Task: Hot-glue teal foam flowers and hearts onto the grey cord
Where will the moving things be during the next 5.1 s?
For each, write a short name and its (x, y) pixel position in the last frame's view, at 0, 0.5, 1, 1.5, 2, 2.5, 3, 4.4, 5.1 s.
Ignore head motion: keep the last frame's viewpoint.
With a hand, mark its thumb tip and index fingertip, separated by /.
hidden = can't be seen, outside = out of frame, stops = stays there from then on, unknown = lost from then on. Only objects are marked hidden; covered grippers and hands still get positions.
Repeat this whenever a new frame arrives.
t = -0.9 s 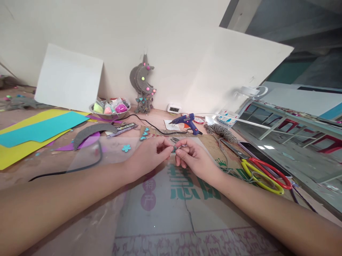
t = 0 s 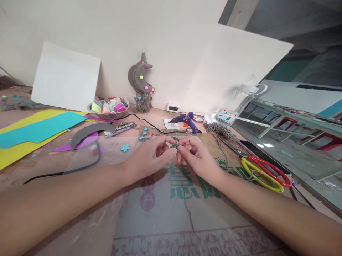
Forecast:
grey cord with teal foam flower: (176, 146) (173, 150) (173, 149) (174, 151) (173, 150) (174, 148) (174, 148) (176, 150) (178, 160)
left hand: (174, 150)/(176, 145) (167, 136)/(160, 148) (171, 144)/(176, 143) (175, 149)/(174, 153) (171, 138)/(172, 142) (166, 134)/(161, 139) (169, 146)/(172, 143) (171, 151)/(172, 158) (174, 160)/(172, 162)
right hand: (178, 147)/(179, 146) (177, 149)/(178, 150) (178, 150)/(177, 151) (177, 150)/(176, 152) (178, 149)/(178, 151) (178, 147)/(179, 148) (178, 147)/(179, 147) (180, 146)/(178, 149) (187, 138)/(185, 135)

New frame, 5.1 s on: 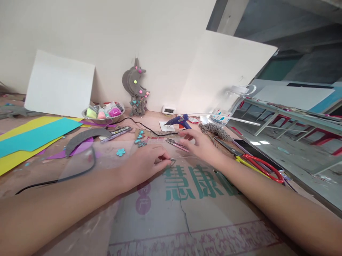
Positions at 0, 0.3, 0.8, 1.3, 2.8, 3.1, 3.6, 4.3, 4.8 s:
grey cord with teal foam flower: (173, 161) (174, 159) (169, 155) (166, 152) (168, 151) stops
small metal thread snips: (176, 145) (176, 144) (181, 144) (176, 150) (174, 152) (175, 150) (174, 153) (177, 149) (175, 150)
left hand: (169, 162)/(167, 164) (170, 158)/(168, 160) (165, 153)/(165, 155) (161, 152)/(162, 153) stops
right hand: (182, 140)/(180, 136) (180, 146)/(175, 145) (185, 145)/(178, 137) (182, 154)/(176, 147) stops

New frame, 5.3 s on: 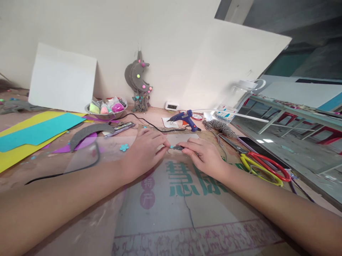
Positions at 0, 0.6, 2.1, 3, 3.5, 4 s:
small metal thread snips: (178, 147) (180, 146) (177, 138) stops
left hand: (166, 147)/(166, 149) (166, 147)/(166, 149) (172, 147)/(170, 154) (173, 146)/(173, 150) (172, 147)/(170, 152) (167, 139)/(168, 146)
right hand: (184, 150)/(178, 145) (186, 148)/(178, 143) (176, 148)/(178, 153) stops

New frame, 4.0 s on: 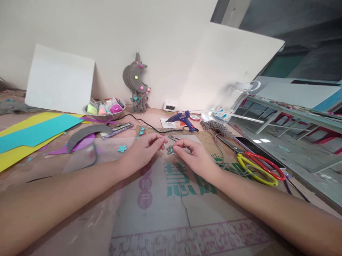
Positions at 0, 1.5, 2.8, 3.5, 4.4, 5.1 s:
small metal thread snips: (174, 139) (174, 139) (176, 144) stops
left hand: (164, 139)/(166, 147) (169, 149)/(167, 155) (165, 148)/(163, 151) stops
right hand: (174, 147)/(175, 151) (179, 142)/(175, 148) (181, 149)/(175, 139) (179, 150)/(173, 142) stops

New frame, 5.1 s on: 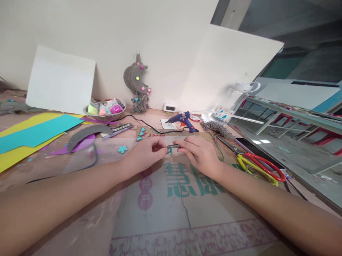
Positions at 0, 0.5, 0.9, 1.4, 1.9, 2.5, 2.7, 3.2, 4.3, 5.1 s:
small metal thread snips: (175, 146) (178, 144) (180, 143) (180, 142) (180, 143) (179, 143) (179, 141) (173, 138) (179, 141) (175, 145)
right hand: (180, 150)/(175, 143) (182, 148)/(177, 142) (183, 146)/(177, 141) (183, 147)/(178, 140) (183, 147)/(178, 140) (183, 147)/(177, 140) (182, 146)/(177, 138) (177, 145)/(175, 148) (183, 145)/(180, 135) (179, 150)/(176, 143)

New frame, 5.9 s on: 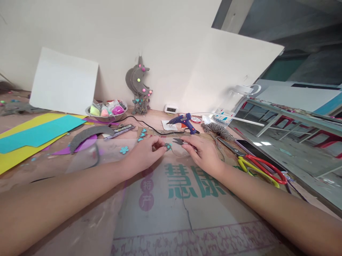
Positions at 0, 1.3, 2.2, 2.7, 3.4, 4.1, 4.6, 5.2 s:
grey cord with teal foam flower: (168, 146) (169, 149) (169, 148) (170, 149) (176, 145) (173, 149) stops
left hand: (166, 148)/(163, 152) (166, 150)/(165, 153) (166, 150)/(165, 153) (166, 149)/(165, 155) (169, 147)/(166, 147) (170, 148)/(171, 150) (164, 142)/(167, 146) (171, 153)/(170, 156)
right hand: (184, 145)/(180, 140) (183, 147)/(179, 144) (183, 148)/(179, 145) (183, 142)/(180, 132) (177, 146)/(180, 153) (176, 150)/(178, 156) (175, 150)/(178, 156) (174, 154)/(176, 158)

